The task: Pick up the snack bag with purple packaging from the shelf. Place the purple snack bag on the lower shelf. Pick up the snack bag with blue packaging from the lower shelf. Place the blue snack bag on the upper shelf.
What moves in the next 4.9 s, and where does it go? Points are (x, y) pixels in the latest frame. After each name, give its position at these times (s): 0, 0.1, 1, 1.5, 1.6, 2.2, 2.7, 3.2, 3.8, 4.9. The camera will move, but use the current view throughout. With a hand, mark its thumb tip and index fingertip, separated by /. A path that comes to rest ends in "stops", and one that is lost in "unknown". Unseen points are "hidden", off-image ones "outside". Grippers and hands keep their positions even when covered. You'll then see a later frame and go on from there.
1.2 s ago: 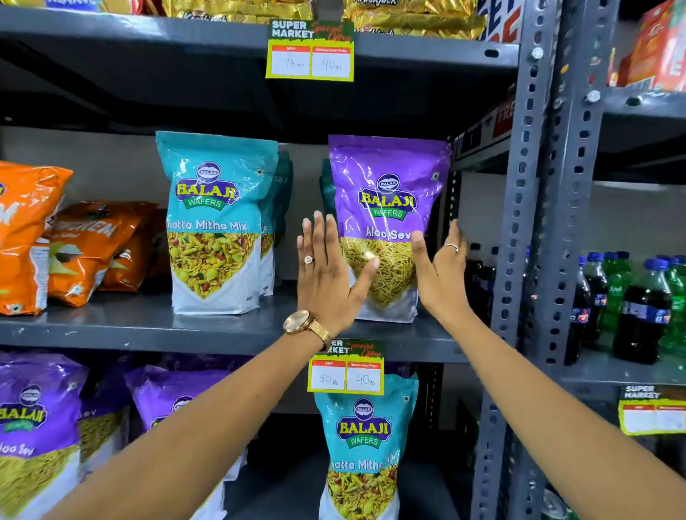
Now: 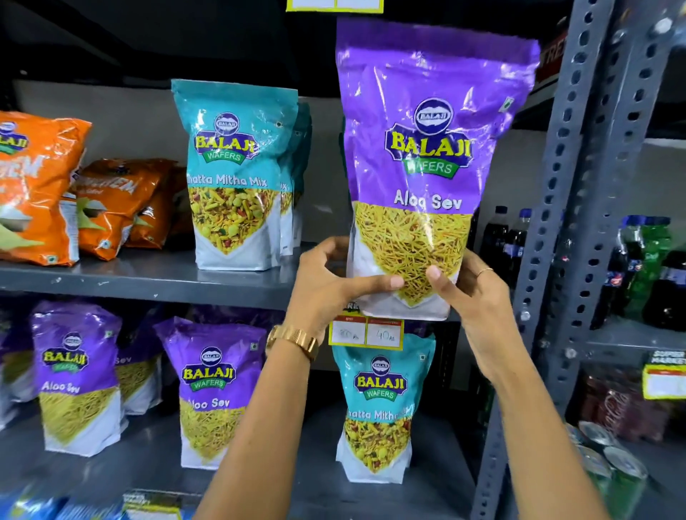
purple Balaji Aloo Sev snack bag: (423, 177) (424, 188) (272, 430) (277, 402) (275, 398) (284, 404) stops
teal-blue Balaji Khatta Mitha Mix snack bag: (379, 402) (379, 402) (379, 402) (379, 402) (379, 402) (379, 402) (386, 398) (401, 421) (411, 452) (395, 186)
left hand: (398, 284)/(370, 252) (397, 305)/(366, 265) (275, 511)/(251, 467) (280, 474)/(249, 440) (282, 468)/(247, 435) (291, 471)/(262, 470) (376, 440)/(358, 413) (381, 477)/(365, 443) outside/(363, 490) (384, 235)/(370, 223)
right hand: (424, 273)/(428, 247) (427, 298)/(430, 262) (285, 500)/(305, 445) (290, 460)/(306, 418) (290, 453)/(306, 415) (324, 452)/(329, 441) (380, 440)/(402, 423) (407, 472)/(423, 460) outside/(434, 494) (413, 225)/(414, 220)

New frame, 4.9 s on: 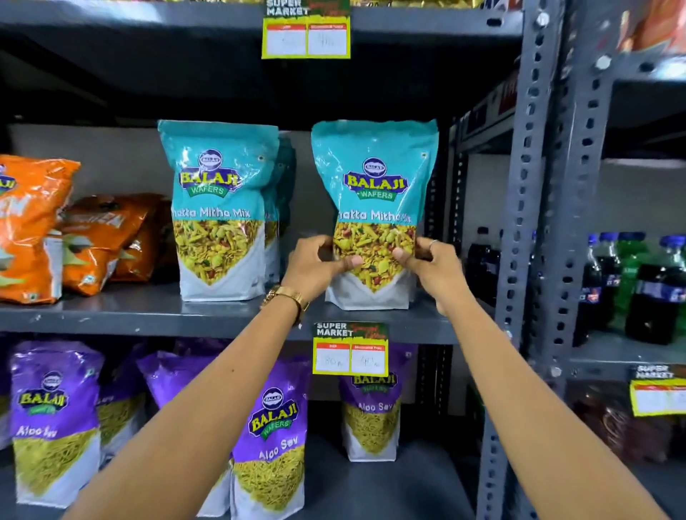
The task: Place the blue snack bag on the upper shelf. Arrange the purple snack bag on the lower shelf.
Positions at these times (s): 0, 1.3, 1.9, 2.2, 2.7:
purple Balaji Aloo Sev snack bag: (271, 437) (271, 437) (267, 432) (281, 430) (364, 432)
teal-blue Balaji Khatta Mitha Mix snack bag: (374, 212) (378, 226) stops
left hand: (364, 260)/(351, 249) (324, 284)/(319, 262) (269, 465)/(239, 463) (279, 480)/(253, 472) (355, 475)/(331, 464)
right hand: (392, 250)/(394, 245) (423, 264)/(417, 259) (299, 447)/(317, 431) (296, 459)/(314, 446) (370, 465)/(389, 467)

